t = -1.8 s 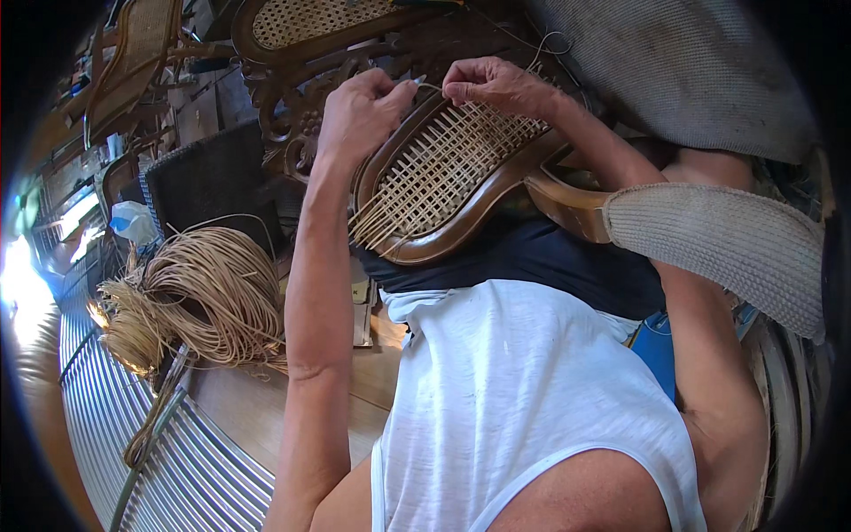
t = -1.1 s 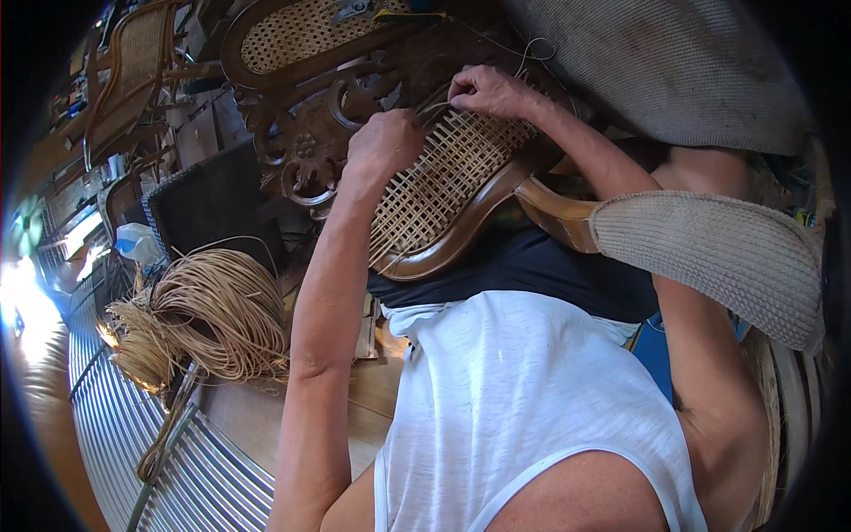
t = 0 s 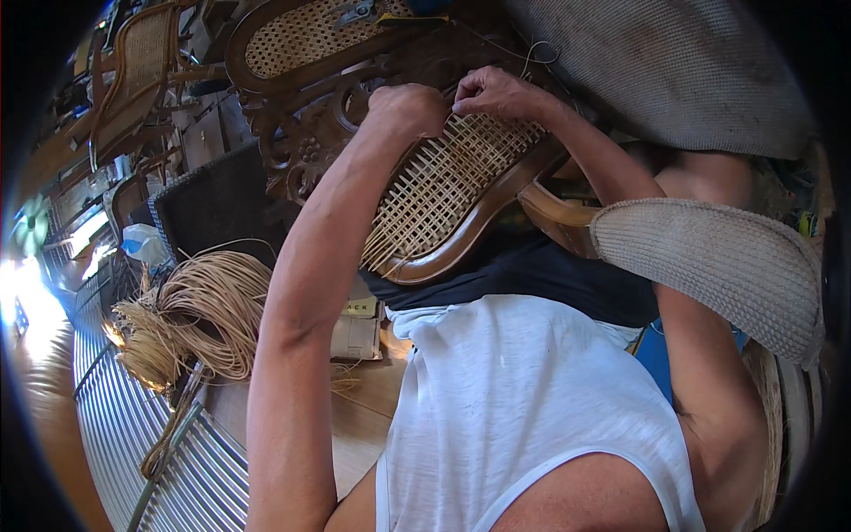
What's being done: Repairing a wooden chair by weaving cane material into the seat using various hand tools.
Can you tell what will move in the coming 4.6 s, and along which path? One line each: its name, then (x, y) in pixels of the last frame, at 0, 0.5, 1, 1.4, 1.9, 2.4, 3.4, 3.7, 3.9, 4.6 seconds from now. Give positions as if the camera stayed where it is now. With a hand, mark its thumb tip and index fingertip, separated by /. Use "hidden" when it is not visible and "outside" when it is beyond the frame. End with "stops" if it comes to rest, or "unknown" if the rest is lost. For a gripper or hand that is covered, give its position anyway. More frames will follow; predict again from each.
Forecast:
thin cane strand: (448, 106) (449, 109) (456, 103) (446, 126) (426, 144) (423, 98) (444, 108) (440, 132) (441, 127) (442, 135)
left hand: (423, 126)/(420, 128) (440, 127)/(416, 133) (429, 127)/(428, 122) (440, 136)/(423, 140) (406, 166)/(385, 175) (406, 130)/(402, 130) (424, 135)/(420, 134) (429, 149)/(420, 148) (429, 145)/(420, 145) (434, 140)/(423, 144)
right hand: (457, 112)/(463, 108) (460, 111)/(464, 106) (461, 113)/(467, 108) (461, 118)/(465, 110) (463, 124)/(456, 116) (442, 102)/(445, 106) (449, 113)/(449, 107) (454, 121)/(457, 114) (462, 120)/(466, 113) (456, 130)/(458, 123)

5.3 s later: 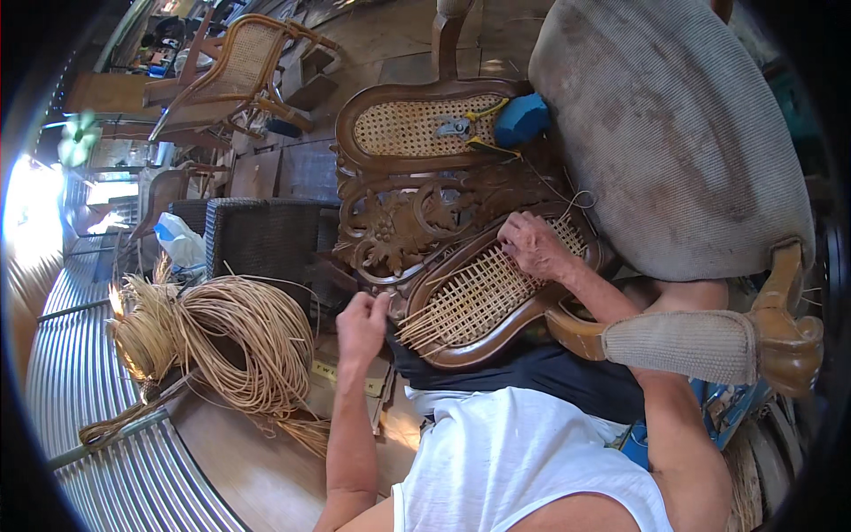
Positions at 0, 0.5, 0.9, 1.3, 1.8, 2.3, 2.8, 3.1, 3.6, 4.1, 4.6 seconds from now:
small metal weaving tool: (392, 295) (388, 283) (384, 293) (404, 280) (467, 255) (405, 250) (465, 258) (473, 255) (469, 257) (463, 265) (406, 314)
thin cane strand: (432, 282) (451, 273) (448, 279) (455, 277) (500, 247) (474, 265) (501, 249) (506, 249) (506, 248) (497, 253) (466, 285)
left hand: (388, 294)/(378, 306) (402, 283)/(395, 291) (402, 291)/(396, 299) (412, 284)/(400, 292) (476, 262)/(461, 267) (425, 255)/(414, 266) (474, 269)/(456, 269) (480, 263)/(463, 269) (476, 261)/(460, 268) (468, 271)/(455, 280) (423, 308)/(407, 323)
right hand: (507, 248)/(507, 239) (531, 244)/(531, 232) (543, 223)/(542, 217) (540, 220)/(541, 212) (546, 243)/(544, 229) (564, 222)/(563, 211) (524, 240)/(531, 238) (529, 239)/(534, 231) (531, 241)/(528, 228) (528, 244)/(525, 238) (522, 263)/(518, 239)

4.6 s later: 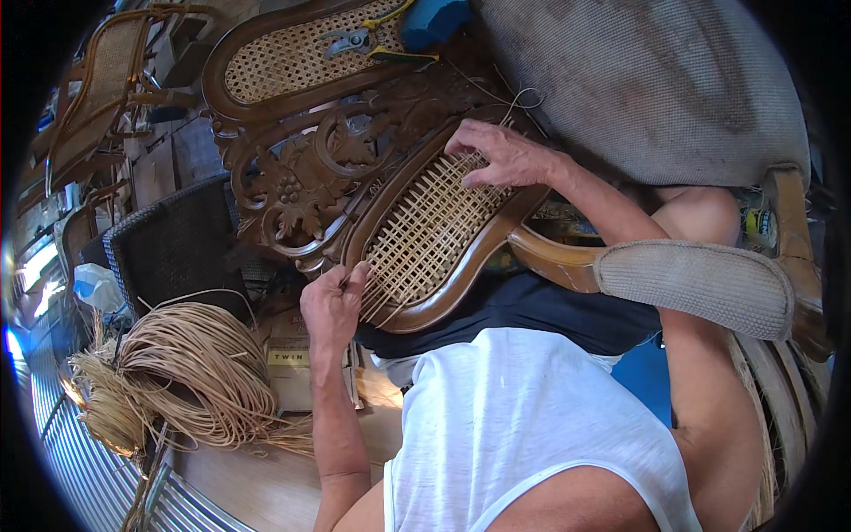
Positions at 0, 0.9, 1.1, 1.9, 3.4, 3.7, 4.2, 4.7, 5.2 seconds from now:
small metal weaving tool: (346, 281) (331, 287) (332, 287) (335, 288) hidden hidden (398, 219) (396, 211) (388, 212)
thin cane strand: (406, 226) (395, 228) (397, 229) (397, 232) (464, 157) (480, 135) (431, 187) (427, 186) (423, 187)
left hand: (364, 268)/(350, 290) (352, 267)/(340, 285) (354, 271)/(339, 291) (357, 273)/(339, 295) (420, 199)/(410, 195) (448, 157)/(446, 145) (405, 226)/(387, 223) (400, 214)/(384, 217) (385, 226)/(375, 224)
right hand: (467, 184)/(456, 157) (459, 200)/(450, 175) (458, 201)/(447, 174) (446, 208)/(438, 178) (527, 130)/(518, 110) (514, 141)/(502, 115) (471, 158)/(455, 149) (468, 159)/(454, 160) (464, 154)/(452, 153)

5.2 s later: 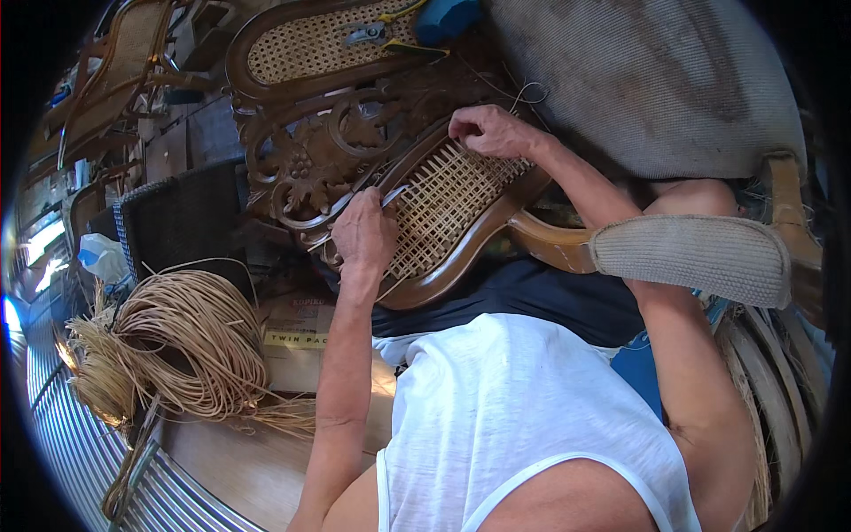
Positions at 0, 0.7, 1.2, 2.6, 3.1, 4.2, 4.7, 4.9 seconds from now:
small metal weaving tool: (394, 196) (370, 226) (321, 243) hidden hidden hidden hidden hidden
thin cane strand: (428, 173) (412, 195) (372, 212) (434, 155) (431, 157) (429, 164) (430, 167) (401, 188)
left hand: (390, 209)/(380, 206) (375, 225)/(354, 235) (333, 239)/(324, 242) (405, 175)/(400, 172) (401, 171)/(400, 168) (416, 188)/(402, 186) (424, 177)/(402, 181) (377, 211)/(351, 223)
right hand: (470, 144)/(457, 143) (463, 160)/(456, 161) (415, 180)/(412, 178) (456, 152)/(454, 148) (455, 147)/(453, 145) (450, 153)/(450, 150) (444, 168)/(442, 161) (444, 166)/(435, 164)

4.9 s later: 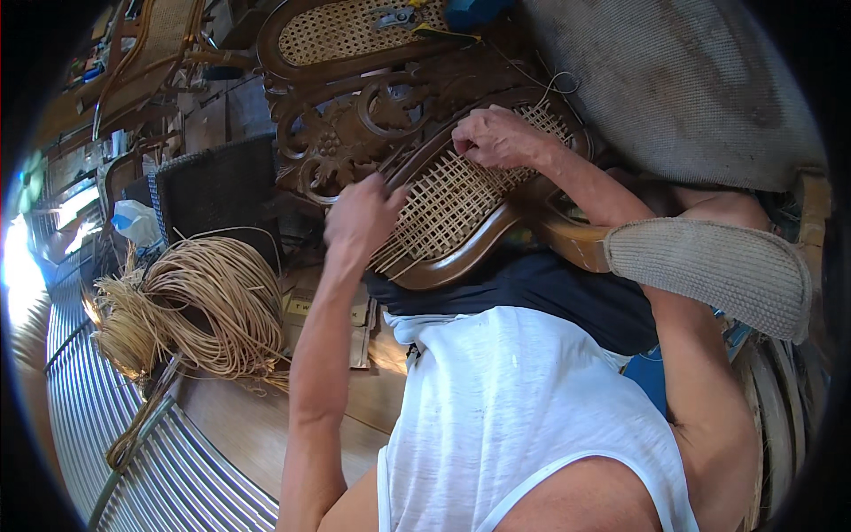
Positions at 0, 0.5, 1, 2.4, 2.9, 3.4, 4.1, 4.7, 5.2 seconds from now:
yellow and green pruning shears: (412, 17) (412, 17) (412, 17) (412, 17) (412, 17) (412, 17) (412, 17) (415, 6) outside
small metal weaving tool: hidden hidden hidden hidden hidden (331, 227) (337, 212) (343, 198) (346, 170)
thin cane strand: (428, 170) (405, 159) (451, 148) (453, 163) (435, 166) (382, 197) (390, 193) (389, 178) (407, 171)
left hand: (402, 191)/(377, 201) (385, 166)/(352, 187) (432, 162)/(427, 158) (444, 172)/(433, 175) (414, 181)/(401, 183) (335, 227)/(336, 237) (368, 201)/(364, 194) (360, 186)/(363, 180) (361, 157)/(369, 154)
right hand: (473, 151)/(464, 149) (430, 138)/(425, 155) (473, 142)/(474, 140) (460, 161)/(466, 151) (467, 155)/(462, 152) (478, 122)/(477, 122) (474, 77)/(463, 33) (457, 41)/(455, 33) outside/(481, 0)

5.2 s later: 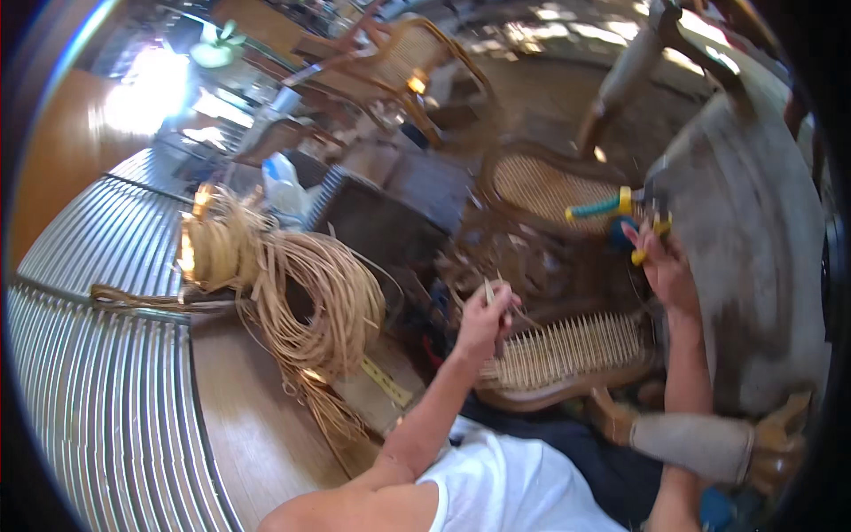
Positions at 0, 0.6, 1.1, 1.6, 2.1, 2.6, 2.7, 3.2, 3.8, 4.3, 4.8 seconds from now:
yellow and green pruning shears: (641, 210) (647, 285) (602, 330) (591, 332) (595, 327) (584, 328) (587, 329) (602, 309) (604, 286) (556, 198) (620, 216)
blue sponge: (622, 234) (622, 234) (622, 234) (622, 234) (622, 234) (622, 234) (622, 234) (622, 234) (622, 234) (622, 234) (687, 233)
small metal weaving tool: (488, 291) (529, 301) (540, 303) (544, 305) (538, 304) (532, 303) (536, 303) hidden hidden hidden hidden
thin cane strand: (524, 317) (556, 295) (565, 294) (565, 298) (532, 280) (559, 312) (562, 315) (512, 322) stops
left hand: (504, 289)/(509, 290) (555, 307)/(553, 305) (558, 302)/(559, 307) (563, 307)/(564, 314) (535, 290)/(535, 293) (554, 303)/(555, 310) (556, 304)/(557, 313) (422, 264)/(422, 266) (586, 293)/(587, 284) (549, 184)/(550, 180) (611, 196)/(612, 198)
right hand: (649, 236)/(635, 229) (653, 318)/(636, 284) (591, 353)/(579, 331) (582, 355)/(570, 335) (586, 347)/(576, 332) (577, 349)/(563, 320) (579, 350)/(565, 322) (583, 324)/(608, 296) (588, 322)/(608, 280) (624, 240)/(614, 209) (683, 223)/(689, 220)

